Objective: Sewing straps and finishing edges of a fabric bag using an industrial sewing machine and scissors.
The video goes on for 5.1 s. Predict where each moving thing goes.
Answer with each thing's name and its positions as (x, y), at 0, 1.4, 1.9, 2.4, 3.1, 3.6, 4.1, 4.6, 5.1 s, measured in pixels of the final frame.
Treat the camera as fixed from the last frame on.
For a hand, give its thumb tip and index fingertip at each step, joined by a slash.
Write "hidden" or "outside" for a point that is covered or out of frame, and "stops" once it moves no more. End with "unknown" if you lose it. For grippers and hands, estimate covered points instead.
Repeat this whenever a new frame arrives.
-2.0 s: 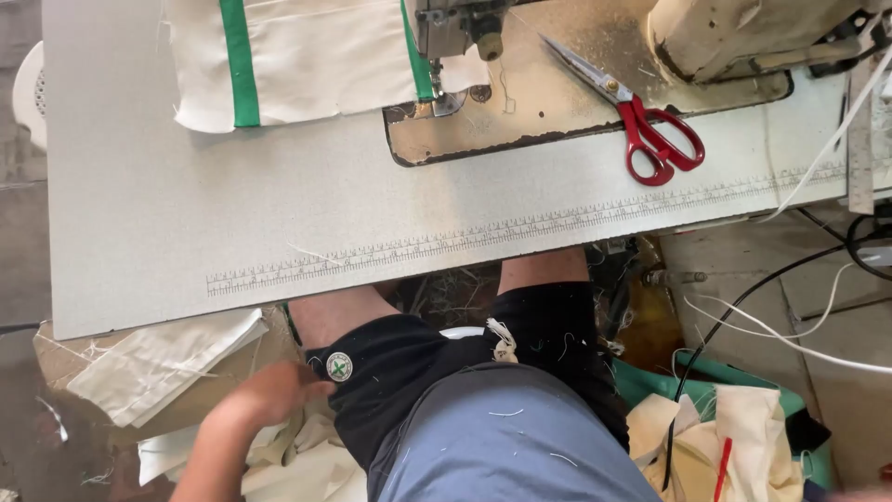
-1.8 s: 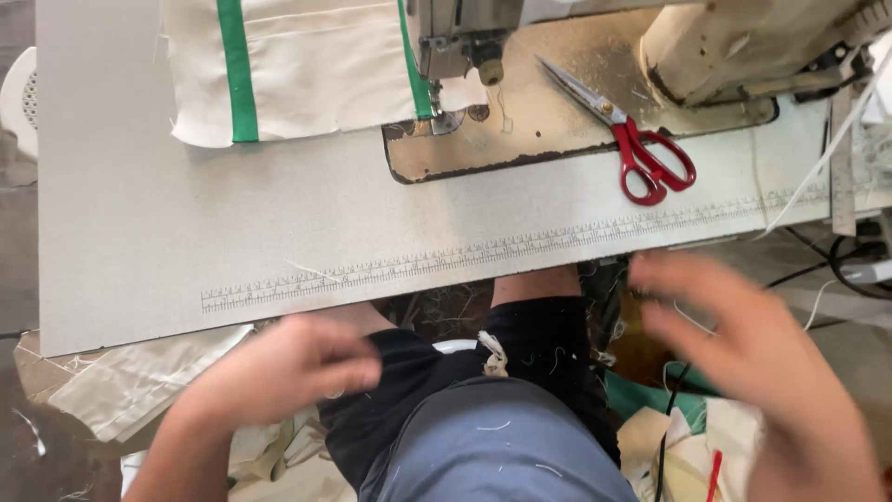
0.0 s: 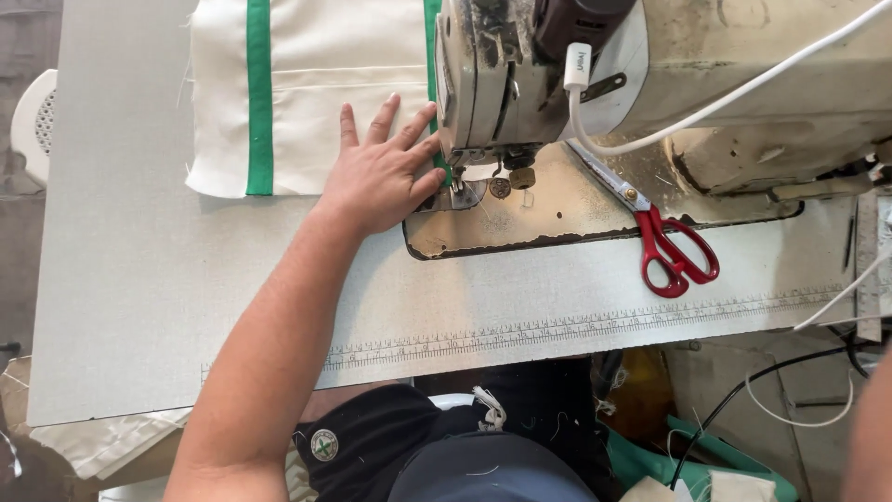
white bag panel with green straps: (334, 86) (338, 61) (324, 68) (204, 192) (268, 317) (265, 366) (268, 358) (264, 358) (284, 332)
red-handled scissors: (648, 220) (648, 220) (648, 220) (648, 220) (650, 230) (527, 399) (456, 367) (458, 370) (664, 232)
left hand: (442, 171)/(449, 132) (436, 135)/(425, 89) (438, 143)/(427, 94) (311, 131)/(272, 85) (390, 255)/(358, 205) (414, 322)/(358, 250) (415, 331)/(358, 261) (414, 330)/(358, 261) (406, 296)/(364, 235)

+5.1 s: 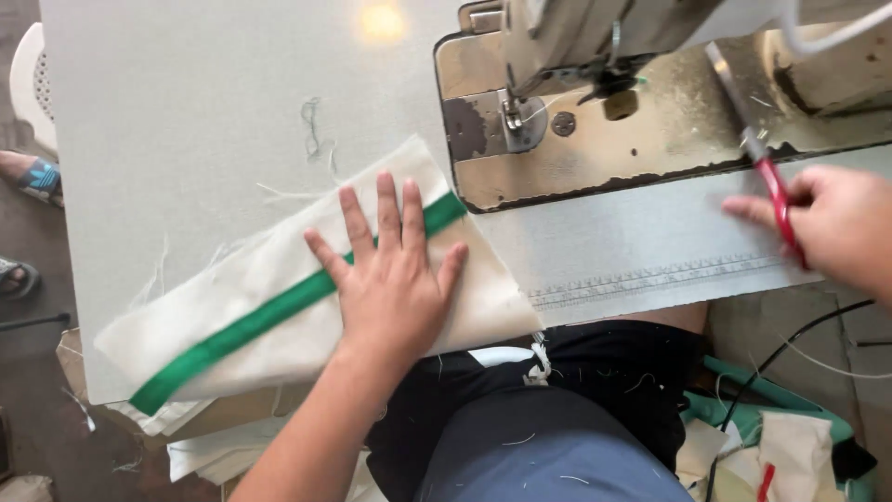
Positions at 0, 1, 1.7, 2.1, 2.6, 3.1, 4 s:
white bag panel with green straps: (334, 296) (249, 302) (268, 261) (271, 272) (303, 289) (310, 316) (289, 267)
red-handled scissors: (761, 160) (525, 378) (573, 374) (535, 337) (556, 352) (521, 333) (695, 260)
left hand: (463, 250)/(411, 184) (354, 253)/(325, 168) (456, 302)/(405, 201) (438, 262)/(384, 177) (406, 201)/(357, 120) (431, 258)/(380, 171) (396, 188)/(340, 108)
right hand: (723, 209)/(769, 235) (544, 434)/(579, 417) (593, 425)/(614, 426) (538, 380)/(566, 386) (564, 395)/(598, 407) (526, 386)/(560, 393) (687, 309)/(688, 308)

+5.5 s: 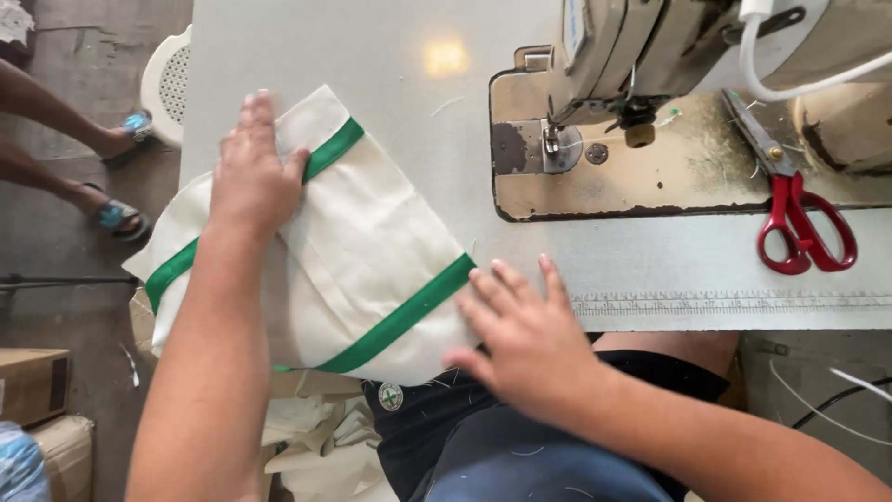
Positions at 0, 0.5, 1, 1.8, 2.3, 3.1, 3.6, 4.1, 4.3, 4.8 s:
white bag panel with green straps: (314, 251) (201, 442) (140, 187) (355, 223) (366, 232) stops
red-handled scissors: (785, 188) (785, 188) (785, 188) (785, 188) (785, 188) (785, 181) (657, 365) (493, 355) (539, 363) (569, 409)
right hand: (445, 356)/(461, 287) (411, 364)/(395, 367) (471, 171)/(398, 151) (514, 285)/(512, 241) (508, 308)/(504, 283) (773, 232)/(808, 190) (683, 393)/(676, 421) (510, 392)/(512, 421) (561, 402)/(552, 428) (582, 452)/(586, 464)

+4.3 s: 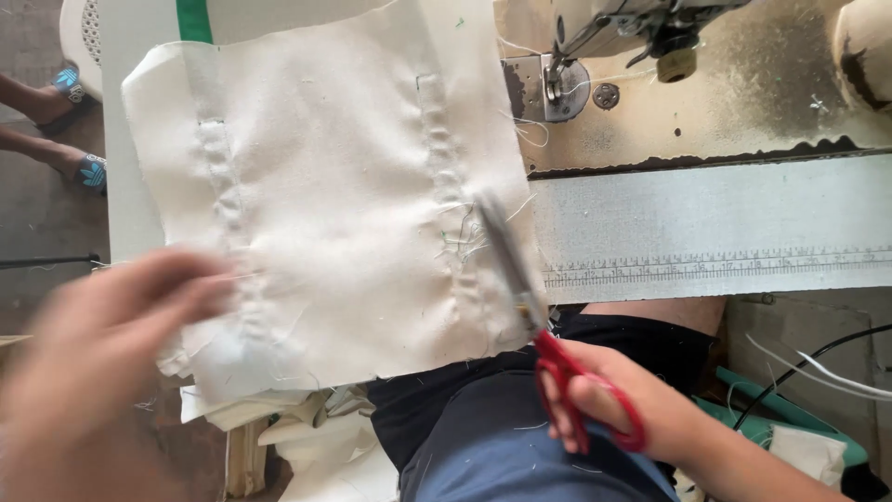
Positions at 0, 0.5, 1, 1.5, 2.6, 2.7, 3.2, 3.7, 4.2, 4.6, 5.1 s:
white bag panel with green straps: (332, 192) (332, 192) (332, 192) (332, 192) (332, 192) (332, 192) (343, 132) (341, 123) (350, 169) stops
red-handled scissors: (544, 339) (575, 383) (568, 374) (568, 370) (621, 346) (658, 302) (791, 136) (767, 193) (767, 193) (767, 193) hidden
left hand: (392, 225)/(386, 222) (481, 239)/(474, 190) (425, 202)/(425, 207) (447, 237)/(454, 234) (112, 264)/(86, 290) (241, 263)/(193, 197) (386, 148)/(305, 66) (203, 215)/(125, 173) (208, 306)/(137, 264) (232, 271)/(225, 274) (226, 283)/(221, 287)
right hand: (571, 384)/(557, 406) (590, 430)/(590, 438) (596, 414)/(586, 433) (592, 409)/(585, 431) (621, 403)/(651, 403) (641, 371)/(675, 372) (771, 181)/(807, 153) (535, 207)/(520, 150) (475, 266)/(454, 183) stops

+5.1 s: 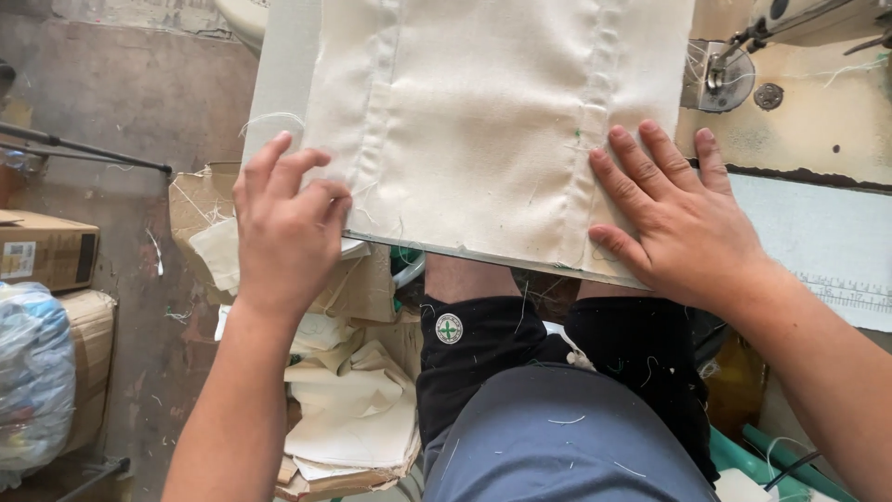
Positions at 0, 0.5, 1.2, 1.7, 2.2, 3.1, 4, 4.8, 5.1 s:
pale yellow fabric sheet: hidden hidden (331, 363) (331, 363) (332, 366) (317, 359) (333, 349) (319, 346) (313, 348)
left hand: (345, 198)/(341, 200) (317, 201)/(309, 185) (374, 405)/(381, 410) (382, 395)/(375, 393) (359, 384)/(350, 386) (322, 361)/(319, 365) (337, 341)/(331, 355) (319, 345)/(318, 354) (310, 357)/(303, 363)
right hand: (596, 236)/(594, 151) (595, 234)/(595, 150) (566, 289)/(563, 224) (499, 314)/(483, 276) (587, 287)/(592, 276) (576, 293)/(589, 282) (575, 291)/(591, 280) (476, 337)/(481, 320) (396, 260)/(396, 194)

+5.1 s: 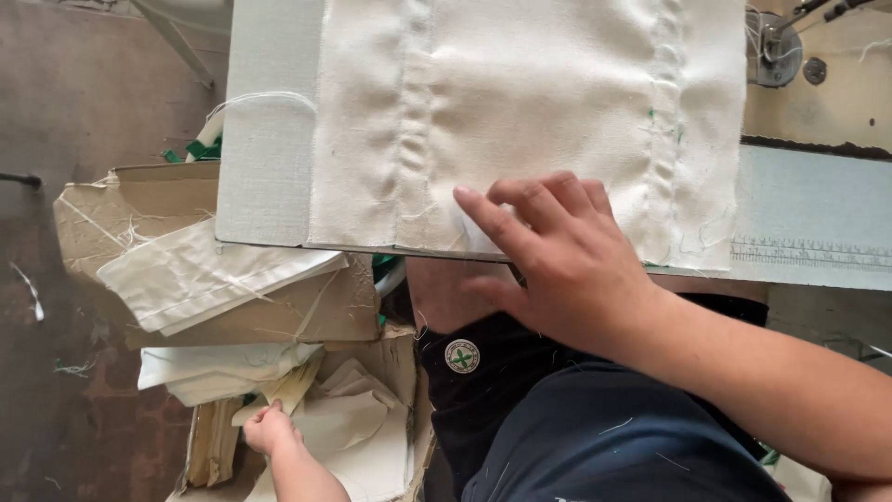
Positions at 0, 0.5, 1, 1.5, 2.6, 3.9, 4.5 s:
pale yellow fabric sheet: (286, 390) (298, 382) (261, 455) outside outside outside outside
left hand: (276, 399)/(269, 408) (288, 396)/(281, 404) (135, 475)/(130, 494) outside outside outside outside
right hand: (462, 287)/(465, 201) (495, 383)/(491, 372) (546, 418)/(541, 395) (403, 487)/(319, 413) (380, 475)/(374, 468) unknown

